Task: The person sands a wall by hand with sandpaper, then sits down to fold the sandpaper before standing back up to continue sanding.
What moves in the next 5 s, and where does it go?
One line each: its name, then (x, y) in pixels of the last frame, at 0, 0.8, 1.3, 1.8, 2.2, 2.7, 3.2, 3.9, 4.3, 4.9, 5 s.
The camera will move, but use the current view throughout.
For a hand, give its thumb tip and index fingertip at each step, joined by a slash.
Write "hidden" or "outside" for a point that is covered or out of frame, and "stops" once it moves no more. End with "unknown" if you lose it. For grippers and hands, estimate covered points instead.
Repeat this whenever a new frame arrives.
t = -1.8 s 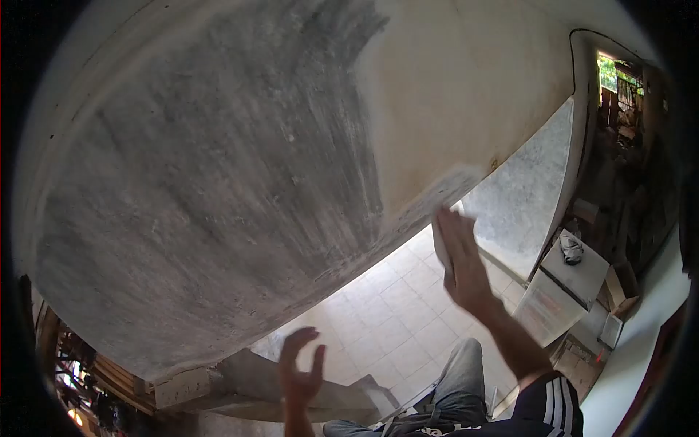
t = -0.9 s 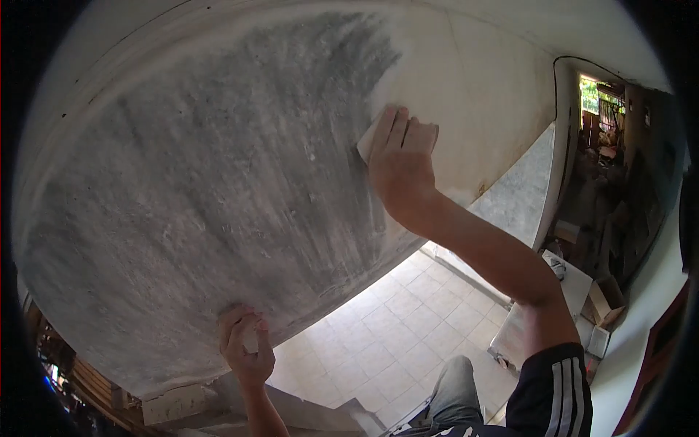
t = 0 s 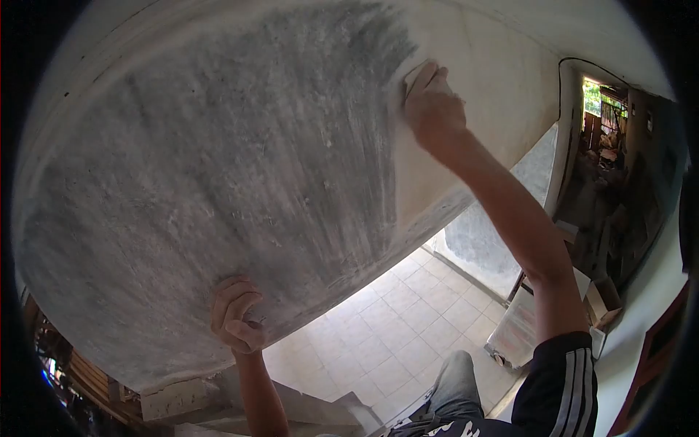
folded sheet of sandpaper: (424, 85) (411, 129) (418, 97) (427, 96) (419, 106) (412, 95) (417, 89) (407, 118) (402, 123) (417, 90) (399, 119)
left hand: (232, 314)/(258, 296) (248, 297)/(264, 302) (250, 300)/(264, 309) (249, 300)/(262, 311) (251, 302)/(263, 314) (252, 304)/(264, 315) (252, 306)/(263, 316) (251, 308)/(262, 318) (253, 305)/(265, 314) (252, 307)/(264, 320) unknown
right hand: (419, 114)/(420, 76) (401, 139)/(412, 103) (413, 125)/(404, 83) (408, 131)/(412, 88) (402, 119)/(413, 80) (414, 114)/(411, 75) (406, 114)/(410, 74) (397, 129)/(408, 86) (399, 136)/(402, 91) (405, 120)/(405, 74) (390, 123)/(403, 81)

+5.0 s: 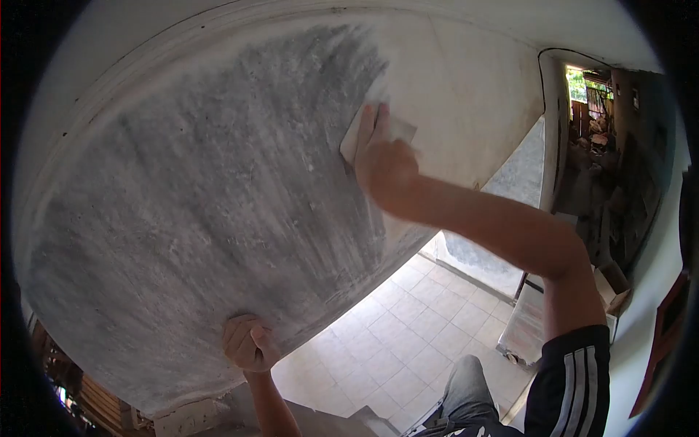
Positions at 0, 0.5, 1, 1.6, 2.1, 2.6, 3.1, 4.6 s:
folded sheet of sandpaper: (377, 135) (397, 80) (382, 118) (394, 88) (380, 107) (401, 87) (404, 85) (396, 83)
right hand: (369, 140)/(377, 99) (389, 117)/(384, 68) (389, 145)/(380, 99) (379, 122)/(384, 75) (378, 131)/(380, 86) (389, 106)/(389, 66) (388, 113)/(403, 70) (383, 119)/(384, 75)

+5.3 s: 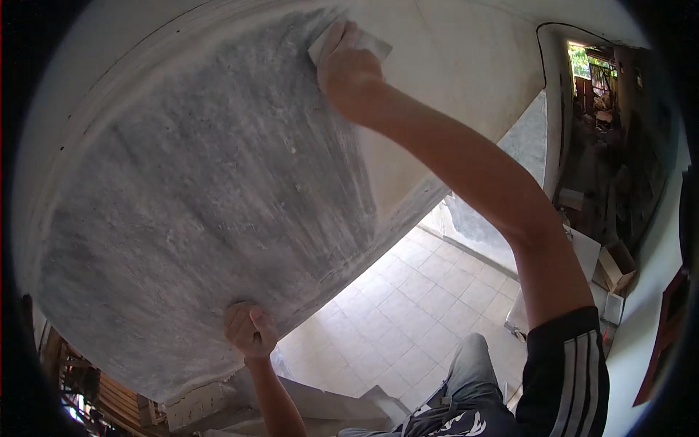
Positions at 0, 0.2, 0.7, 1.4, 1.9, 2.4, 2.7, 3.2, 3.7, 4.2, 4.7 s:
folded sheet of sandpaper: (349, 46) (333, 116) (374, 57) (305, 58) (412, 140) (398, 124) (381, 147) (380, 105) (376, 123) (380, 151) (382, 130)
left hand: (252, 309)/(263, 320) (251, 307)/(264, 319) (252, 306)/(264, 319) (257, 308)/(270, 319) (193, 234)/(193, 232) (200, 193)/(195, 187) (204, 191)/(196, 187) (201, 192)/(194, 194) (202, 193)/(195, 198) (203, 193)/(197, 200) (204, 195)/(201, 203)
right hand: (353, 86)/(332, 35) (343, 137)/(324, 91) (363, 102)/(353, 54) (320, 101)/(296, 46) (416, 162)/(410, 122) (373, 117)/(394, 92) (366, 144)/(373, 115) (365, 112)/(374, 85) (359, 131)/(368, 106) (363, 153)/(371, 124) (370, 131)/(377, 106)

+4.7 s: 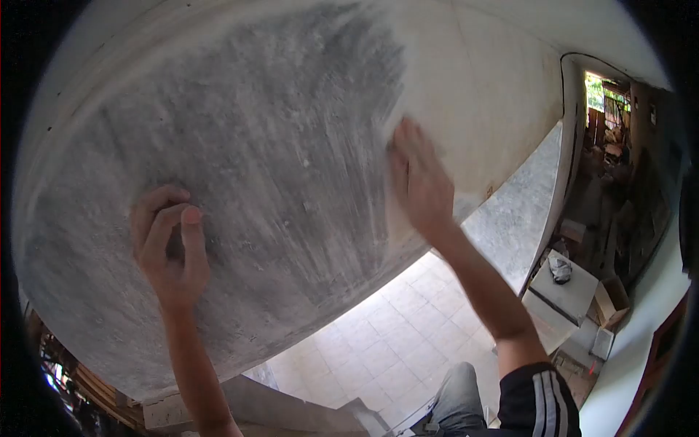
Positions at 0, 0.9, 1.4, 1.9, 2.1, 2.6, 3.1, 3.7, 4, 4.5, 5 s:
folded sheet of sandpaper: (408, 151) (425, 110) (396, 153) (392, 134) (405, 97) (397, 169) (423, 114) (400, 155) (394, 165) (414, 118) (390, 154)
left hand: (195, 207)/(192, 214) (185, 210)/(189, 214) (186, 208)/(191, 215) (186, 210)/(192, 215) (188, 211)/(194, 215) (192, 218)/(197, 224) (194, 229)/(195, 231) (197, 231)/(199, 236) (203, 238)/(203, 243) (212, 253)/(210, 256) (216, 253)/(214, 257)
right hand: (395, 151)/(406, 123) (401, 110)/(412, 86) (381, 168)/(391, 137) (363, 155)/(371, 114) (371, 108)/(392, 73) (370, 187)/(383, 148) (394, 124)/(416, 93) (375, 168)/(393, 132) (363, 181)/(381, 141) (380, 126)/(406, 99) (362, 165)/(388, 132)

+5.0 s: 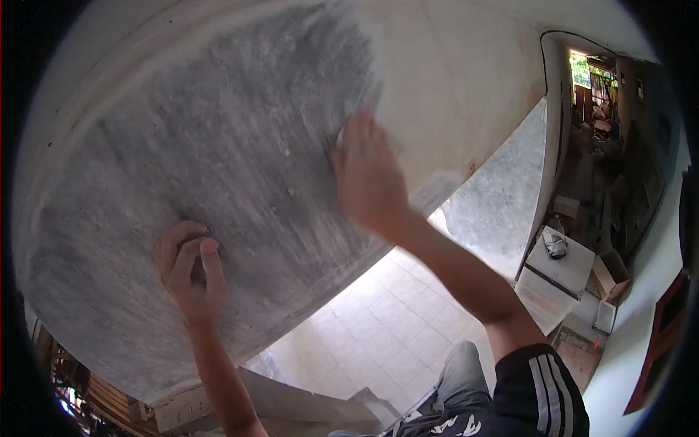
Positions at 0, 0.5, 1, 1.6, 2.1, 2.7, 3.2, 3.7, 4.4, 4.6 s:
folded sheet of sandpaper: (363, 138) (354, 134) (344, 122) (309, 210) (278, 224) (307, 301) (382, 376) (372, 402) (379, 407) (378, 406)
left hand: (211, 239)/(209, 245) (212, 240)/(210, 246) (216, 257)/(214, 260) (232, 259)/(214, 230) (232, 270)/(209, 238) (278, 343)/(252, 324) (363, 394)/(352, 386) (370, 401)/(363, 399) (378, 412)/(371, 398) (377, 411)/(374, 398)
right hand: (338, 150)/(360, 118) (323, 151)/(347, 112) (308, 142)/(330, 105) (287, 254)/(274, 214) (268, 277)/(245, 242) (306, 338)/(282, 320) (384, 360)/(379, 369) (390, 392)/(389, 393) (384, 407)/(386, 384) (383, 419)/(385, 385)

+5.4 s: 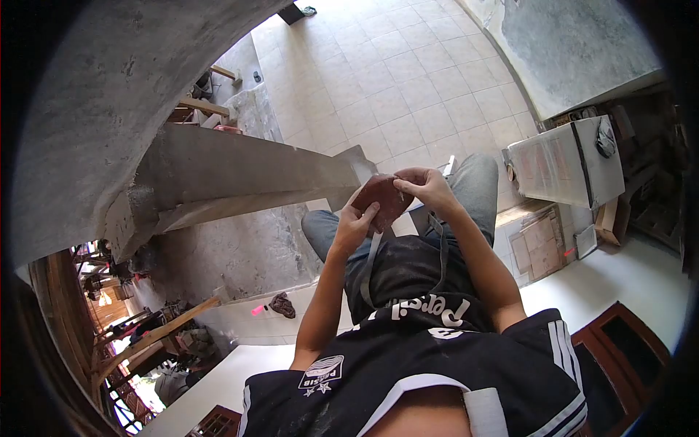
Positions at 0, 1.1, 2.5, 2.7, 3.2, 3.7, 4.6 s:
folded sheet of sandpaper: (382, 200) (390, 202) (354, 197) (359, 188) (375, 189) (404, 211) (363, 192)
left hand: (378, 204)/(375, 184) (379, 203)/(376, 187) (337, 208)/(340, 198) (346, 203)/(346, 194) (366, 192)/(362, 178) (374, 203)/(372, 190) (363, 195)/(358, 187)
right hand: (398, 184)/(396, 175) (395, 178)/(388, 174) (388, 184)/(380, 174) (379, 206)/(370, 187) (387, 204)/(376, 192) (404, 198)/(379, 200) (368, 210)/(362, 183)

